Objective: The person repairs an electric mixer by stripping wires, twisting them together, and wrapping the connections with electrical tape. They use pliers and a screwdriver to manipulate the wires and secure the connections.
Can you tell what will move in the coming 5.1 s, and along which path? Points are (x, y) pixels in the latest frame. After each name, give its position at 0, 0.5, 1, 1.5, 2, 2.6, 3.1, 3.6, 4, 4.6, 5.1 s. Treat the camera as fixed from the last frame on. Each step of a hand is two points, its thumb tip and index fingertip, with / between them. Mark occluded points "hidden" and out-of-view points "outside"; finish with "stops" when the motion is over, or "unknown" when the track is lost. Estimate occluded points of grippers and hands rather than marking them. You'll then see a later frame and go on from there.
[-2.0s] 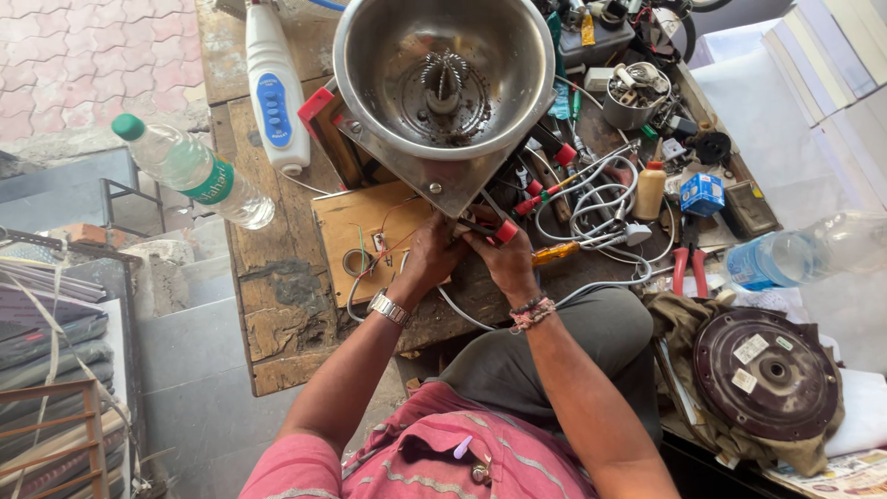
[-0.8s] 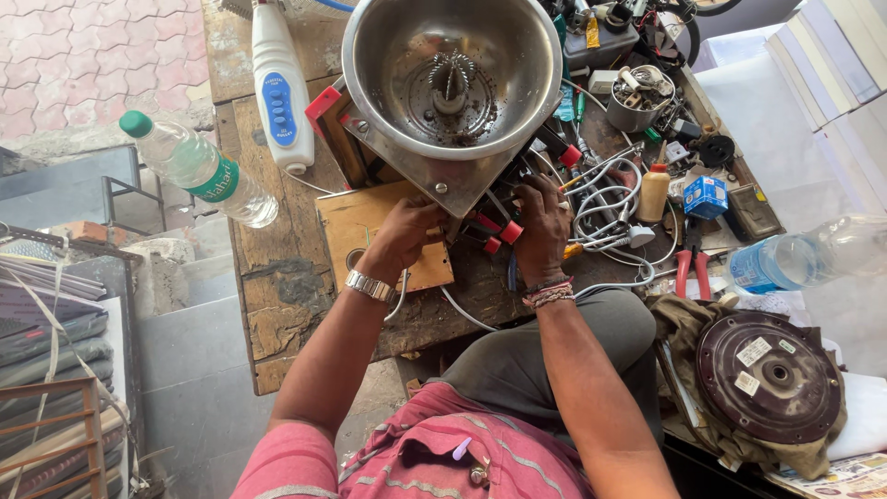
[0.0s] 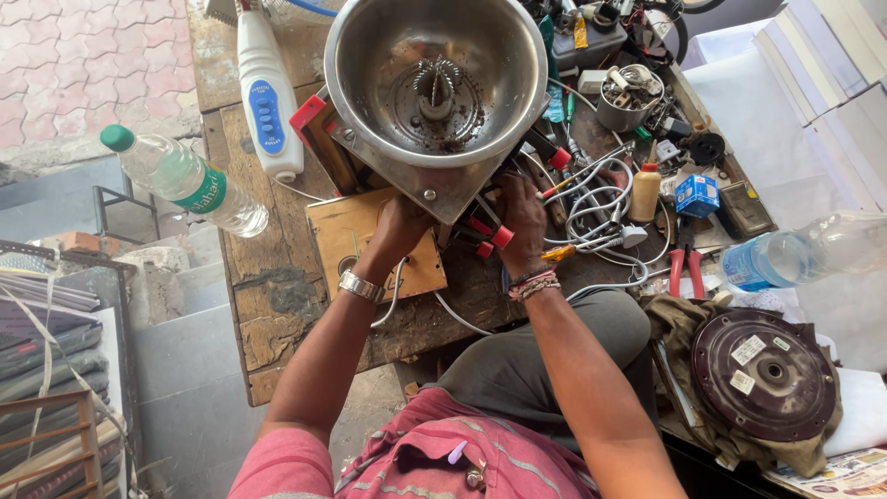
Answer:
left hand: (445, 208)/(441, 199) (429, 216)/(432, 204) (421, 211)/(422, 197) (419, 204)/(438, 202) (429, 217)/(430, 195) (429, 224)/(430, 206) (404, 202)/(409, 203) (421, 224)/(422, 205) (430, 254)/(418, 211) (461, 240)/(456, 214) (476, 240)/(464, 218)
right hand: (489, 191)/(493, 170) (439, 225)/(446, 196) (440, 227)/(441, 205) (447, 237)/(456, 201) (450, 236)/(456, 201) (448, 234)/(451, 204) (447, 231)/(451, 203) (446, 239)/(448, 207) (445, 242)/(444, 211) (456, 234)/(462, 205) (523, 203)/(508, 190)

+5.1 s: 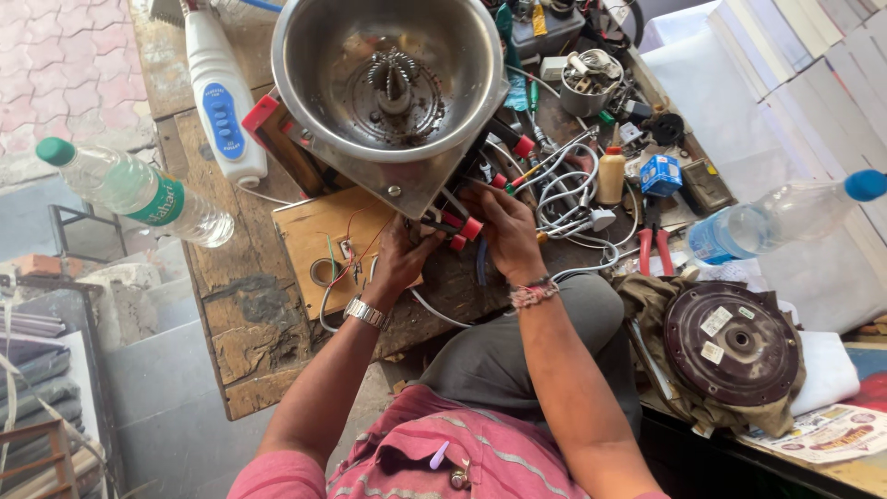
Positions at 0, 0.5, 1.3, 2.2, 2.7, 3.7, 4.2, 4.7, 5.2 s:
white cable tie: hidden hidden hidden hidden hidden (598, 118) (517, 206) (485, 219) (488, 203)
bundle of mixer wires: (420, 230) (423, 229) (419, 223) (441, 213) (445, 203) (432, 214) (410, 227) stops
left hand: (442, 233)/(429, 212) (447, 234)/(435, 213) (443, 225)/(435, 208) (455, 226)/(452, 207) (462, 216)/(458, 201) (450, 227)/(446, 210) (438, 233)/(429, 206) (430, 237)/(417, 195) (431, 235)/(421, 196)
right hand: (486, 193)/(471, 181) (471, 150)/(454, 140) (452, 137)/(437, 127) (665, 147)/(677, 132) (672, 78)/(672, 84) (623, 184)/(630, 178) (547, 226)/(551, 220) (536, 219)/(540, 213) (533, 203)/(539, 197)

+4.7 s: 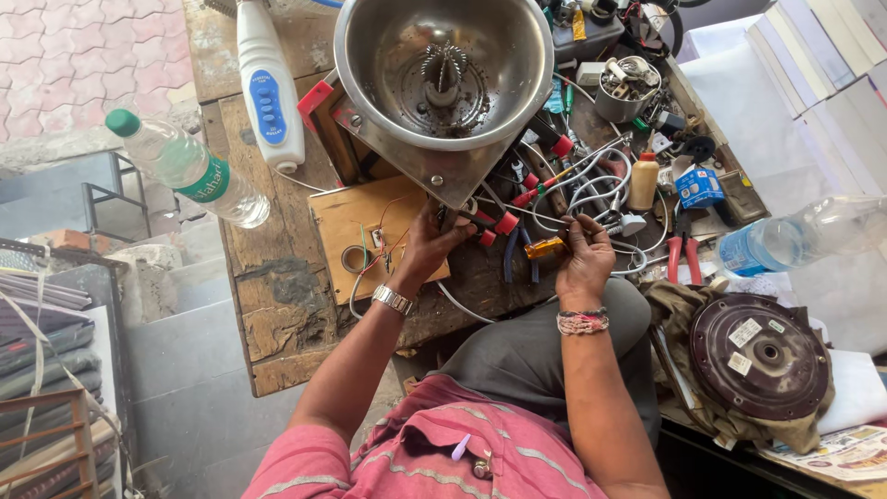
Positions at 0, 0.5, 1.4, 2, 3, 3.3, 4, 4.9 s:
white cable tie: (527, 212) (531, 196) (501, 190) (425, 207) (445, 229) stops
left hand: (473, 225)/(462, 184) (474, 224)/(467, 185) (474, 225)/(461, 182) (474, 221)/(467, 190) (454, 216)/(450, 186) (465, 222)/(451, 190) (445, 221)/(451, 189) (456, 230)/(463, 195)
right hand: (578, 214)/(582, 209) (577, 198)/(583, 193) (540, 176)/(542, 169) (495, 194)/(496, 183) (428, 242)/(456, 240) (449, 238)/(452, 232) (464, 246)/(457, 236) (466, 236)/(465, 226)

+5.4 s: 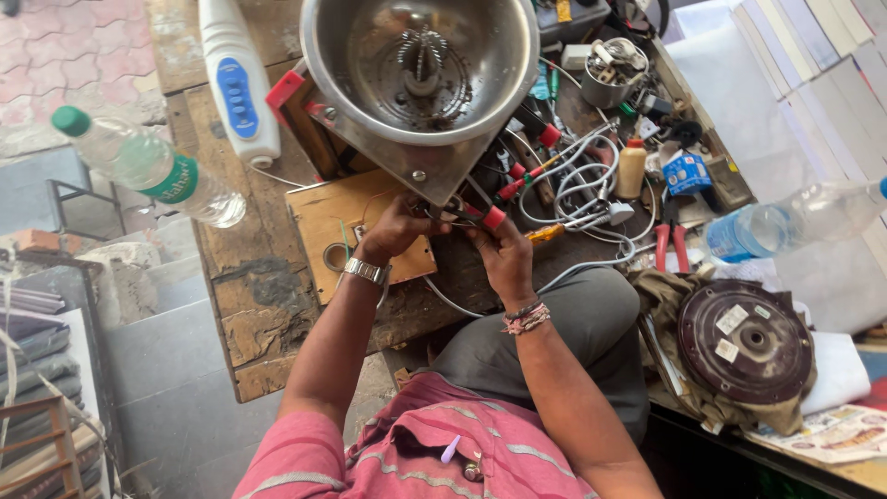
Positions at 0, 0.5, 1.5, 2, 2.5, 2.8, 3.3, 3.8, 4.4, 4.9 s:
right hand: (471, 228)/(475, 210) (476, 231)/(479, 212) (472, 230)/(478, 210) (479, 224)/(483, 215) (475, 231)/(477, 214) (476, 232)/(478, 210) (480, 228)/(479, 208) (476, 232)/(479, 211) (468, 230)/(477, 210) (452, 250)/(456, 249)

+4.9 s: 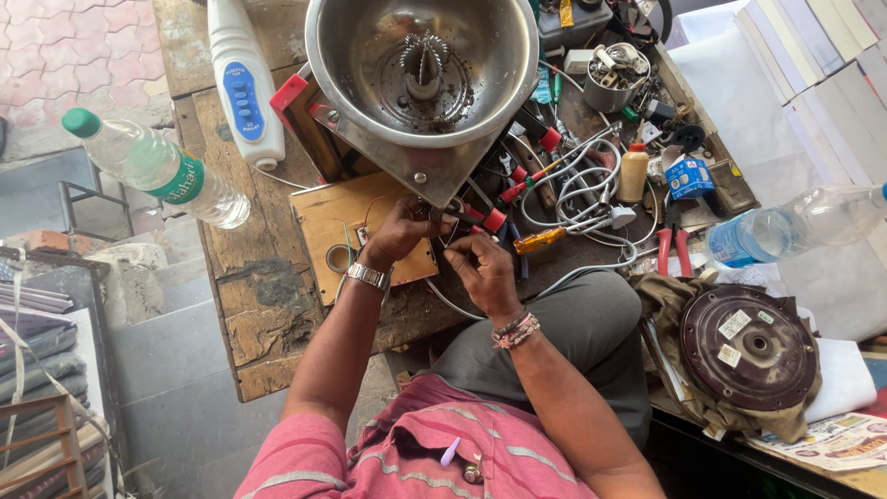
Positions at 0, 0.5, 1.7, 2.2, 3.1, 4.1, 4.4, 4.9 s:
white cable tie: (448, 240) (457, 226) (462, 218) (448, 225) (436, 231) (456, 227) stops
right hand: (451, 252)/(456, 251) (477, 229)/(483, 228) (510, 217)/(512, 216) (469, 230)/(465, 216) (460, 247)/(447, 236) (476, 226)/(467, 213) (474, 225)/(465, 210) (471, 236)/(464, 227)

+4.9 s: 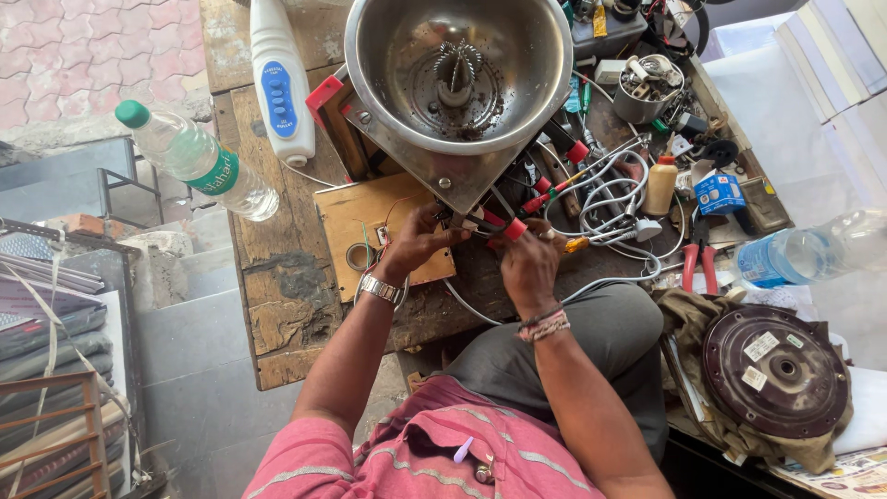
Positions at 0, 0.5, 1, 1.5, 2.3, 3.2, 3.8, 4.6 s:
red-handled wire cutter: (700, 256) (700, 256) (700, 256) (698, 252) (733, 242) (571, 289) (525, 252) (530, 229)
white cable tie: (481, 233) (476, 238) (503, 242) (503, 242) (473, 246) (470, 241) (472, 251) (476, 244)
left hand: (468, 235)/(473, 209) (470, 232)/(474, 205) (438, 250)/(443, 246) (491, 270)/(495, 255) (466, 263)/(469, 267) (457, 257)/(453, 255) (471, 267)/(464, 271) (476, 266)/(465, 272)
right hand: (495, 240)/(489, 231) (490, 253)/(479, 245) (507, 288)/(506, 283) (678, 263)/(712, 250) (697, 247)/(751, 232) (574, 325)/(554, 296) (556, 272)/(532, 250) (541, 249)/(529, 235)

